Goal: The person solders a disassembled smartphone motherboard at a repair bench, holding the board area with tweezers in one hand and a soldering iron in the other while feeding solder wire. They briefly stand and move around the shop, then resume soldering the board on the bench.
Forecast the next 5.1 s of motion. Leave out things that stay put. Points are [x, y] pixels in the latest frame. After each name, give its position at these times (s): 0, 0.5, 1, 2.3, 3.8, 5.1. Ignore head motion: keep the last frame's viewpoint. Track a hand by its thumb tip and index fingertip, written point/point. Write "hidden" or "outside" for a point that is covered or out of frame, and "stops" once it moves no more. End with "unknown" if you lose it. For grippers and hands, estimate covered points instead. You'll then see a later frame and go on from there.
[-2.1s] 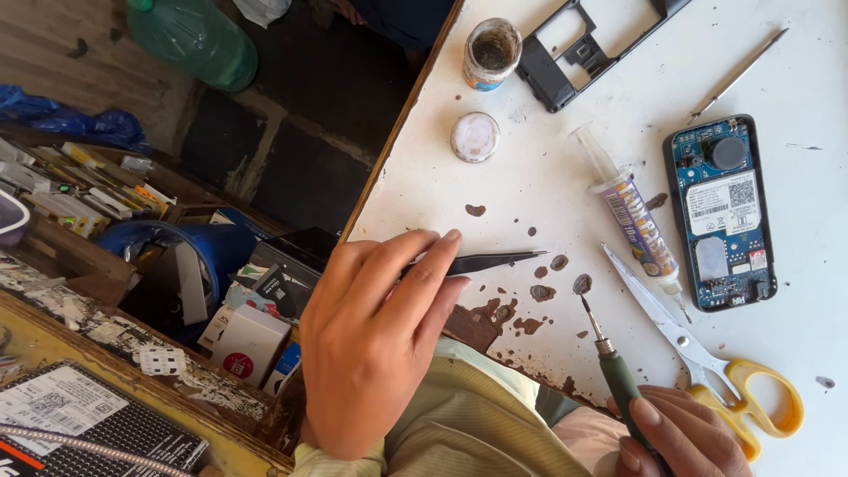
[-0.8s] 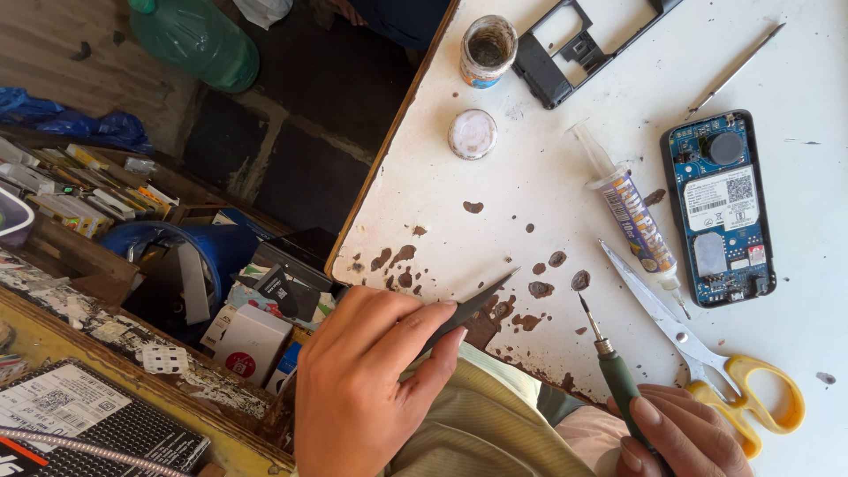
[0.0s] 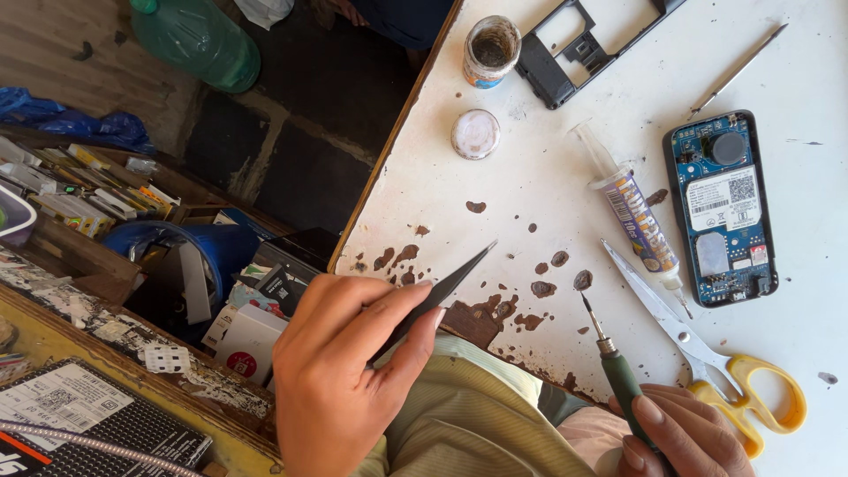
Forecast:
black tweezers: [435, 299] [468, 302] [473, 301] [479, 282] [489, 300] [489, 300]
green-handled soldering iron: [620, 379] [614, 385] [615, 388] [609, 385] [606, 379] outside
small red and black wire spool: hidden hidden hidden hidden [392, 385] outside
left hand: [435, 311]/[422, 281] [472, 315]/[456, 290] [475, 316]/[459, 292] [475, 300]/[462, 274] [472, 378]/[450, 318] outside
right hand: [632, 427]/[655, 393] [624, 435]/[647, 404] [627, 439]/[646, 408] [620, 433]/[641, 402] [627, 425]/[636, 402] outside

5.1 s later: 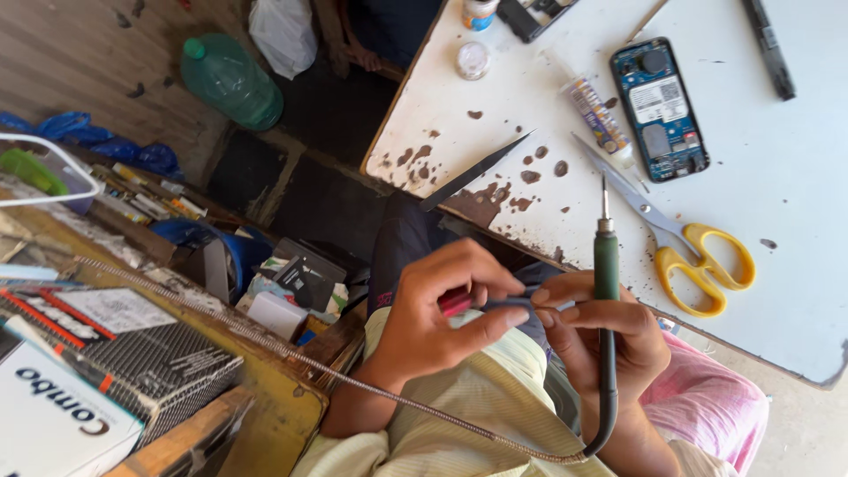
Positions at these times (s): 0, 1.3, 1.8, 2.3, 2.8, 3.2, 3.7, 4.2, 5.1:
green-handled soldering iron: [606, 265] [601, 225] [591, 232] [588, 229] [581, 224] [575, 217] [576, 219] [580, 221] [582, 226]
small red and black wire spool: [454, 303] [464, 184] [465, 179] hidden hidden hidden hidden hidden hidden
left hand: [518, 318]/[513, 294] [506, 174]/[497, 146] [495, 172]/[498, 141] [498, 171]/[497, 141] [503, 170]/[497, 141] stops
right hand: [542, 315]/[574, 311] [625, 257]/[625, 219] [609, 266]/[617, 229] [597, 263]/[608, 219] [594, 260]/[601, 217] [586, 256]/[595, 209] [588, 256]/[594, 211] [591, 259]/[599, 214] [596, 263]/[601, 218]

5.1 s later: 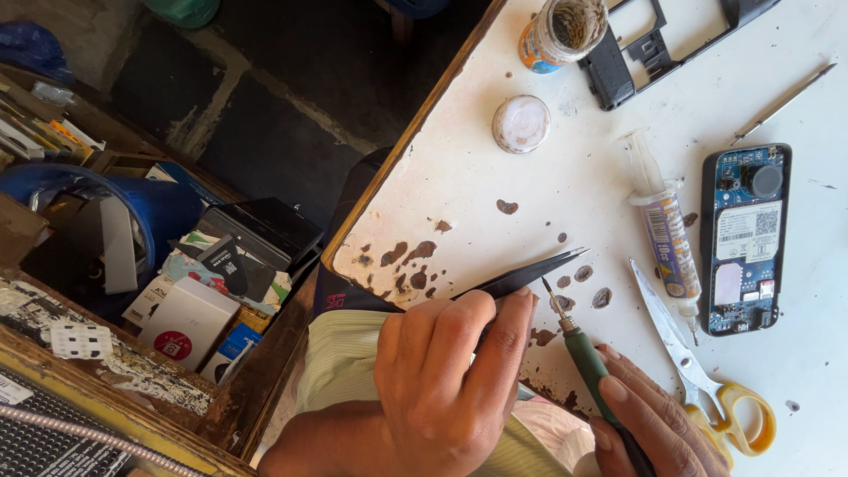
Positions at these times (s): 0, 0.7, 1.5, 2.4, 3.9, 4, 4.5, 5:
green-handled soldering iron: [587, 363] [588, 362] [592, 363] [584, 350] [356, 394] [315, 346] [411, 253] [388, 220]
yellow-handled scissors: [693, 375] [693, 375] [693, 375] [693, 375] [693, 375] [693, 375] [665, 369] [668, 369]
left hand: [519, 322]/[519, 290] [519, 321]/[519, 289] [520, 315]/[517, 289] [514, 369]/[531, 333] [431, 469]/[410, 432] [428, 407]/[384, 389] [460, 320]/[441, 316] [449, 290]/[425, 272]
right hand: [593, 412]/[617, 375] [595, 409]/[617, 371] [602, 412]/[621, 375] [585, 399]/[611, 364] outside [706, 469]/[738, 441] [679, 431]/[719, 387] [699, 430]/[717, 365]

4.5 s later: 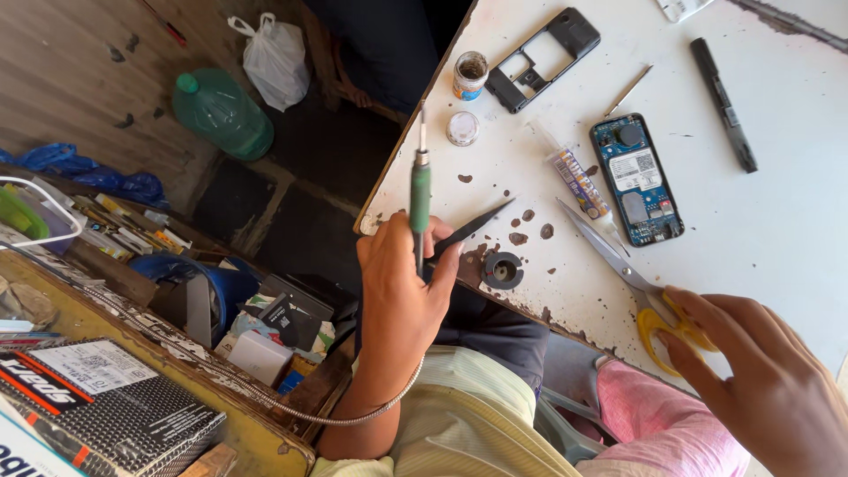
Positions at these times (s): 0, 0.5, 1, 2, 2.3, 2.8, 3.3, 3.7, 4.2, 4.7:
green-handled soldering iron: [420, 199] [403, 180] [493, 257] [433, 194] [406, 227] [404, 238] [425, 250] stops
yellow-handled scissors: [639, 284] [682, 328] [697, 352] [644, 400] [584, 413] [572, 397] [597, 412] [590, 413] [581, 410] [583, 406]
small red and black wire spool: [502, 270] [502, 270] [502, 270] [461, 279] [443, 317] hidden hidden hidden [474, 364] [472, 363]
left hand: [462, 249]/[444, 235] [450, 227]/[429, 205] [544, 297]/[504, 236] [499, 269]/[458, 247] [480, 309]/[434, 286] [470, 328]/[423, 300] [493, 326]/[445, 309] stops
right hand: [670, 336]/[684, 286] [732, 382]/[725, 315] [710, 392]/[682, 360] [695, 431]/[646, 406] [632, 454]/[596, 427] [633, 440]/[577, 423] outside/[599, 434] [638, 453]/[595, 435] [618, 463]/[604, 423] [622, 450]/[596, 424]

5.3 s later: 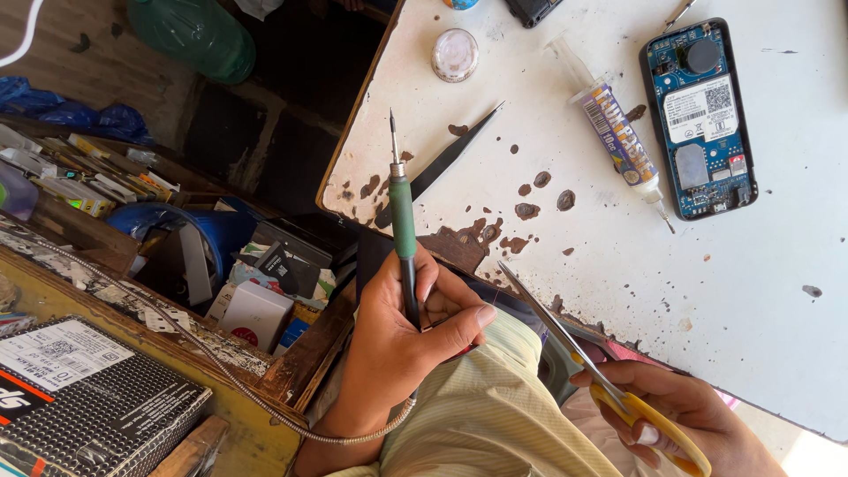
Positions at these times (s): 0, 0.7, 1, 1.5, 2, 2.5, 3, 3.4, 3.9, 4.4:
black tweezers: [439, 166] [439, 166] [439, 166] [439, 166] [439, 166] [439, 166] [439, 166] [439, 166] [439, 166] [416, 163]
green-handled soldering iron: [401, 219] [375, 225] [372, 221] [425, 236] [440, 238] [444, 237] [448, 247] [404, 243] [385, 245] [347, 245]
yellow-handled scissors: [591, 370] [600, 377] [700, 355] [674, 255] [604, 199] stops
small red and black wire spool: hidden hidden [426, 303] [452, 308] [455, 307] [457, 302] [460, 312] [433, 310] [419, 308] [388, 310]
left hand: [480, 312]/[424, 290] [465, 311]/[410, 292] [466, 291]/[410, 286] [497, 294]/[473, 255] [499, 289]/[482, 254] [503, 288]/[481, 251] [505, 299]/[487, 264] [480, 295]/[457, 263] [464, 296]/[439, 266] [435, 294]/[403, 268]
right hand: [625, 419]/[597, 385] [634, 432]/[604, 384] [698, 400]/[703, 336] [687, 324]/[670, 274] [583, 290]/[523, 251] [583, 289]/[519, 249] [586, 293]/[524, 252] [597, 291]/[537, 248] [656, 285]/[668, 243] [474, 157]/[416, 124]

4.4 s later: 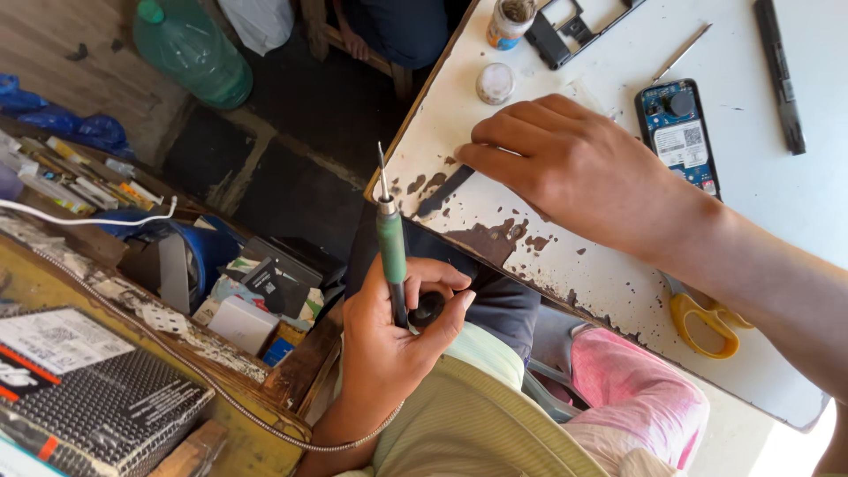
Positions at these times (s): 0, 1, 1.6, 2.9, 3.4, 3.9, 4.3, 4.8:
black tweezers: [457, 179] [604, 265] [567, 260] [525, 232] stops
green-handled soldering iron: [391, 248] [508, 273] [414, 257] [415, 258] [445, 260] [492, 246] [487, 232] [587, 280]
small red and black wire spool: [425, 310] [501, 330] [449, 311] [443, 311] [465, 325] [498, 348] [514, 363] [424, 306]
left hand: [468, 297]/[444, 270] [540, 322]/[519, 287] [491, 304]/[475, 262] [484, 299]/[466, 268] [509, 323]/[493, 289] [521, 372]/[500, 303] [470, 325]/[526, 276] [417, 285]/[434, 266]
right hand: [511, 176]/[467, 144] [609, 300]/[597, 268] [577, 304]/[560, 258] [595, 265]/[586, 229] [581, 262]/[589, 243] [512, 328]/[472, 279] [485, 319]/[467, 262] [539, 305]/[545, 306]

